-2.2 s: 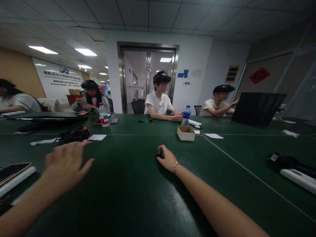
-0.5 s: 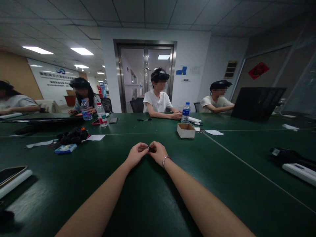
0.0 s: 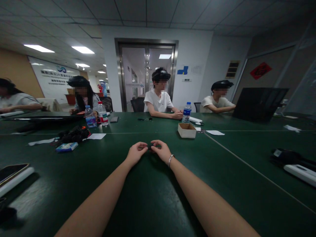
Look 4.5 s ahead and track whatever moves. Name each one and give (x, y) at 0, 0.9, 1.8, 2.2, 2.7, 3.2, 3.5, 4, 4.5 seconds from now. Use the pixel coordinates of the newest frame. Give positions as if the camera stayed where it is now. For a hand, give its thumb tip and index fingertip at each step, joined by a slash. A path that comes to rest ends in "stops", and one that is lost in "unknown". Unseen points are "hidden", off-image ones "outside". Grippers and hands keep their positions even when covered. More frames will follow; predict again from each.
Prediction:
left hand: (148, 149)/(147, 146) (145, 143)/(145, 147) (146, 145)/(146, 145) (147, 146)/(147, 147) (146, 143)/(143, 153) (148, 145)/(146, 146) (146, 145)/(146, 148) (146, 145)/(145, 144) (147, 146)/(146, 146)

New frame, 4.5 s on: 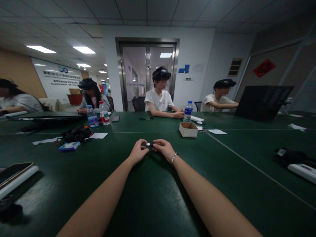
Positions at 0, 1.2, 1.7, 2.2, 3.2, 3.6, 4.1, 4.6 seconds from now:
right hand: (153, 146)/(153, 142) (152, 146)/(152, 143) (152, 146)/(153, 143) (152, 146)/(153, 143) (153, 146)/(153, 143) (152, 146)/(153, 143) (153, 145)/(153, 143) (150, 151)/(151, 148)

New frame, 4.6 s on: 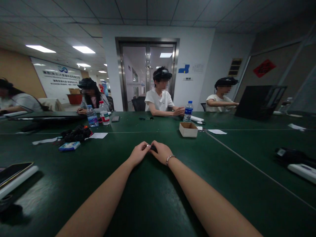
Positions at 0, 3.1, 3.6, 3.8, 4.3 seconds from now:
small black clip with metal fitting: (153, 148) hidden (276, 188) stops
small black clip with metal fitting: (10, 212) (140, 151) (151, 150) stops
left hand: (150, 147)/(150, 149) (147, 154)/(147, 149) (148, 155)/(152, 149) (149, 156)/(154, 149) (152, 155)/(157, 148)
right hand: (150, 151)/(151, 148) (236, 154)/(239, 145) (149, 156)/(151, 151) (151, 155)/(152, 151) (153, 155)/(150, 148)

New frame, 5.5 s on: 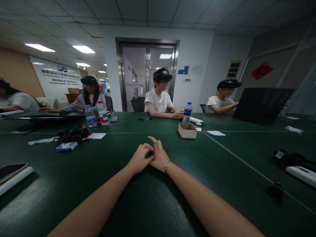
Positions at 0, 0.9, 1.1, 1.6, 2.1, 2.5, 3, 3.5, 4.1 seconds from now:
small black clip with metal fitting: (149, 154) (152, 150) (153, 150) (150, 149) stops
left hand: (153, 156)/(154, 153) (148, 149)/(149, 147) (148, 149)/(148, 148) (146, 147)/(146, 152) (148, 150)/(147, 148) (146, 148)/(145, 152) (144, 145)/(141, 156) (145, 147)/(144, 144) (146, 149)/(145, 147)
right hand: (151, 159)/(150, 137) (151, 153)/(151, 149) (151, 154)/(150, 149) (152, 152)/(151, 145) (152, 150)/(152, 145) (151, 151)/(152, 147) (151, 154)/(151, 147) (151, 151)/(152, 145) (152, 151)/(152, 145)

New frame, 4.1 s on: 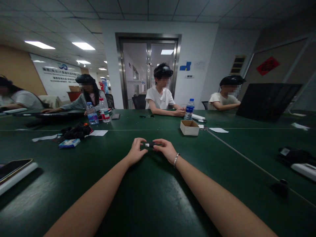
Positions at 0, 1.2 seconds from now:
left hand: (148, 146)/(147, 144) (147, 143)/(147, 150)

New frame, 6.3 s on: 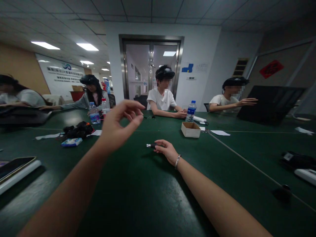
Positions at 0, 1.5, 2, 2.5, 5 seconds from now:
right hand: (156, 148)/(155, 142) (155, 148)/(155, 144) (155, 148)/(156, 143) (154, 148)/(156, 144) (148, 156)/(146, 154)

